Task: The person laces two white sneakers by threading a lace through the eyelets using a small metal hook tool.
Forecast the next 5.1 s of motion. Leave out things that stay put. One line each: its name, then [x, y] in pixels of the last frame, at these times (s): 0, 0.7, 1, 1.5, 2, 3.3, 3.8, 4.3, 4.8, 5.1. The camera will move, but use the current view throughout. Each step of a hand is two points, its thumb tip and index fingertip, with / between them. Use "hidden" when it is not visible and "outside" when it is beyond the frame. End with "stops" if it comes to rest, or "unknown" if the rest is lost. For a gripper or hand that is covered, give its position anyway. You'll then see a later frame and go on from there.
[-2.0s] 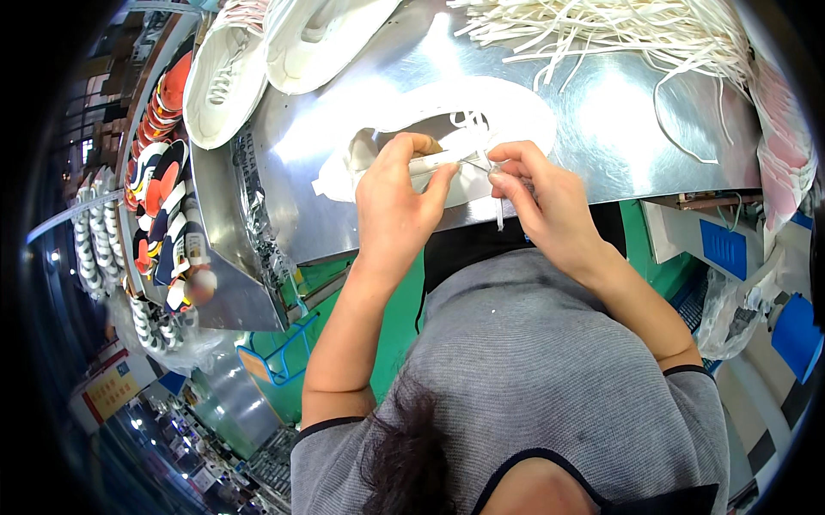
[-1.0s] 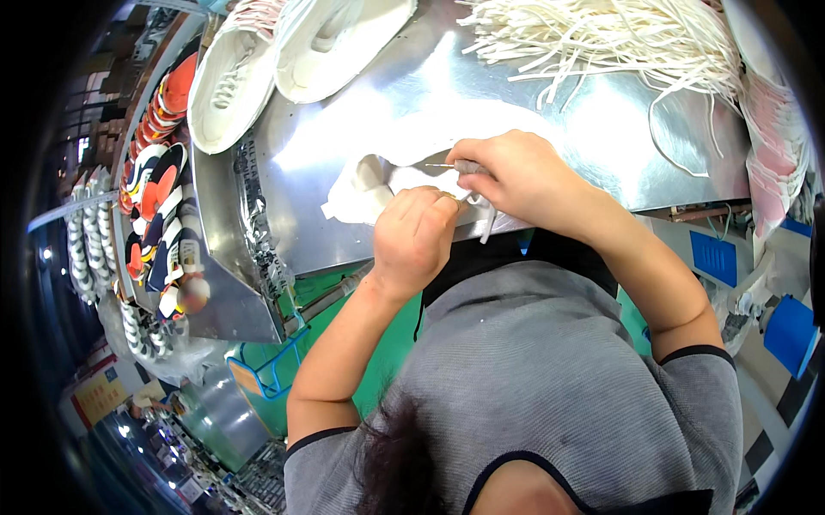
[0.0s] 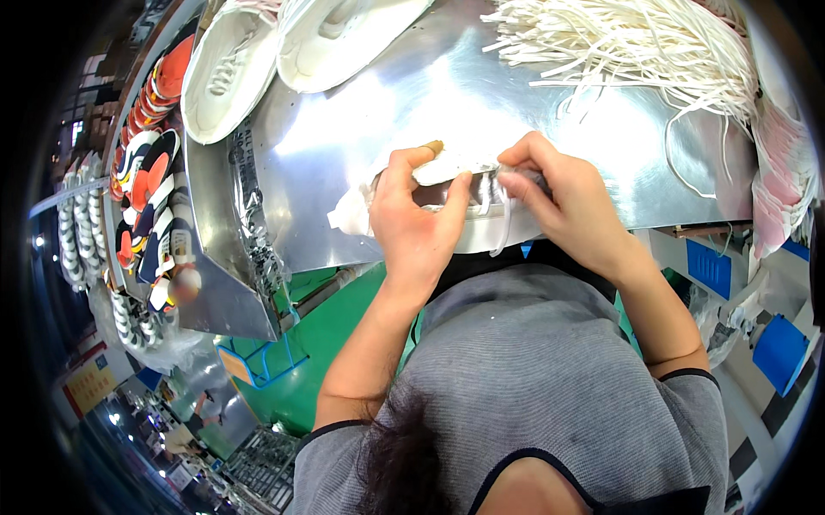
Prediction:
white sneaker upper: [458, 196] [466, 187] [470, 187] [466, 178] [466, 170] [479, 162] [478, 155] [484, 170] [461, 176] [466, 175]
white shoelace: [492, 196] [483, 202] [498, 186] [487, 169] [493, 175] [516, 154] [512, 155] [518, 181] [485, 197] [515, 176]
small metal hook tool: [518, 175] [482, 163] [546, 152] [504, 154] [514, 200] [554, 134] [550, 204] [558, 205] [506, 169] [518, 164]
left hand: [460, 176]/[430, 154] [455, 194]/[435, 153] [455, 172]/[433, 140] [453, 162]/[438, 138] [450, 148]/[436, 126] [502, 196]/[488, 174] [502, 186]/[482, 179] [496, 204]/[491, 198] [474, 212]/[482, 209] [479, 212]/[481, 202]
right hand: [504, 177]/[512, 166] [481, 174]/[487, 149] [530, 157]/[534, 145] [507, 174]/[497, 161] [510, 202]/[499, 188] [530, 139]/[533, 127] [542, 208]/[551, 200] [544, 205]/[545, 194] [493, 186]/[486, 166] [669, 41]/[640, 26]

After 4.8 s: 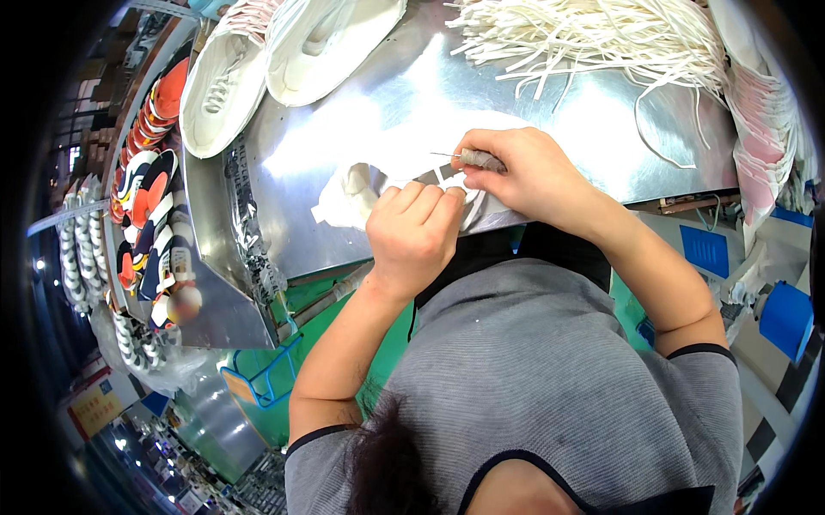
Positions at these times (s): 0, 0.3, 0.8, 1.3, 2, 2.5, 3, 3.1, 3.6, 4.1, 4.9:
white shoelace: [460, 187] [482, 160] [452, 171] [458, 176] [459, 177] [462, 177] [454, 155] [451, 152] [446, 164] [436, 154] [438, 158]
small metal hook tool: [477, 158] [484, 149] [502, 128] [466, 133] [448, 146] [522, 97] [496, 196] [491, 241] [479, 193] [475, 162] [475, 174]
left hand: [452, 203]/[457, 198] [456, 202]/[456, 192] [414, 157]/[392, 133] [441, 161]/[410, 139] [434, 175]/[410, 132] [444, 186]/[413, 138] [427, 141]/[419, 125] [422, 131]/[421, 120] [430, 213]/[413, 192] [444, 198]/[421, 182] [446, 191]/[424, 183]
right hand: [466, 176]/[458, 158] [606, 10]/[580, 4] [475, 156]/[467, 164] [460, 137]/[461, 125] [457, 151]/[457, 135] [498, 99]/[493, 90] [467, 197]/[449, 182] [468, 235]/[449, 231] [450, 206]/[452, 203] [443, 168]/[442, 170] [455, 181]/[458, 171]

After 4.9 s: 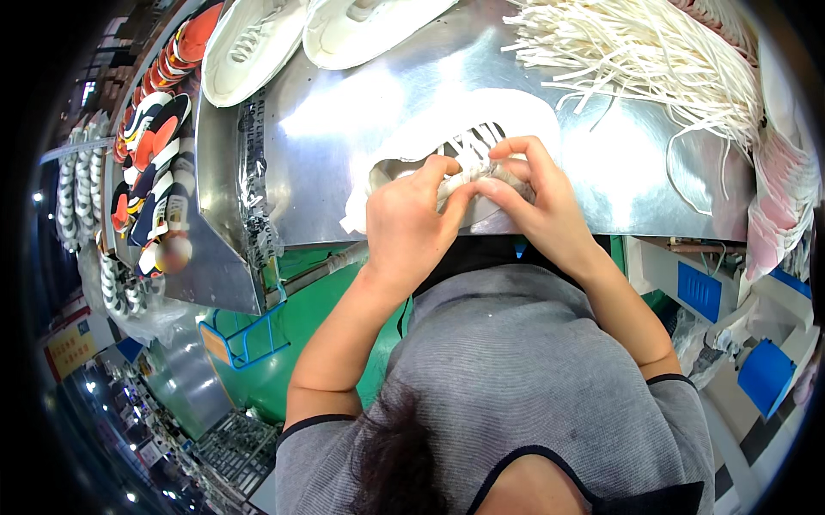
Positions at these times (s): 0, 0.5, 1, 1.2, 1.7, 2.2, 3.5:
white sneaker upper: [455, 161] [455, 156] [476, 157] [468, 171] [471, 198] [475, 188] [252, 52]
white shoelace: [473, 152] [476, 145] [487, 149] [494, 167] [501, 206] [491, 196] [254, 48]
small metal hook tool: [508, 176] [505, 191] [499, 189] [559, 188] [512, 151] [507, 171] [592, 77]
left hand: [474, 186]/[453, 174] [473, 199]/[461, 178] [476, 209]/[482, 187] [470, 211]/[469, 187] [467, 234]/[474, 229] [463, 201]/[461, 198] [303, 27]/[285, 16]
right hand: [486, 179]/[490, 169] [498, 192]/[508, 187] [483, 192]/[495, 182] [547, 197]/[556, 186] [496, 164]/[498, 157] [510, 183]/[510, 171] [594, 85]/[585, 71]

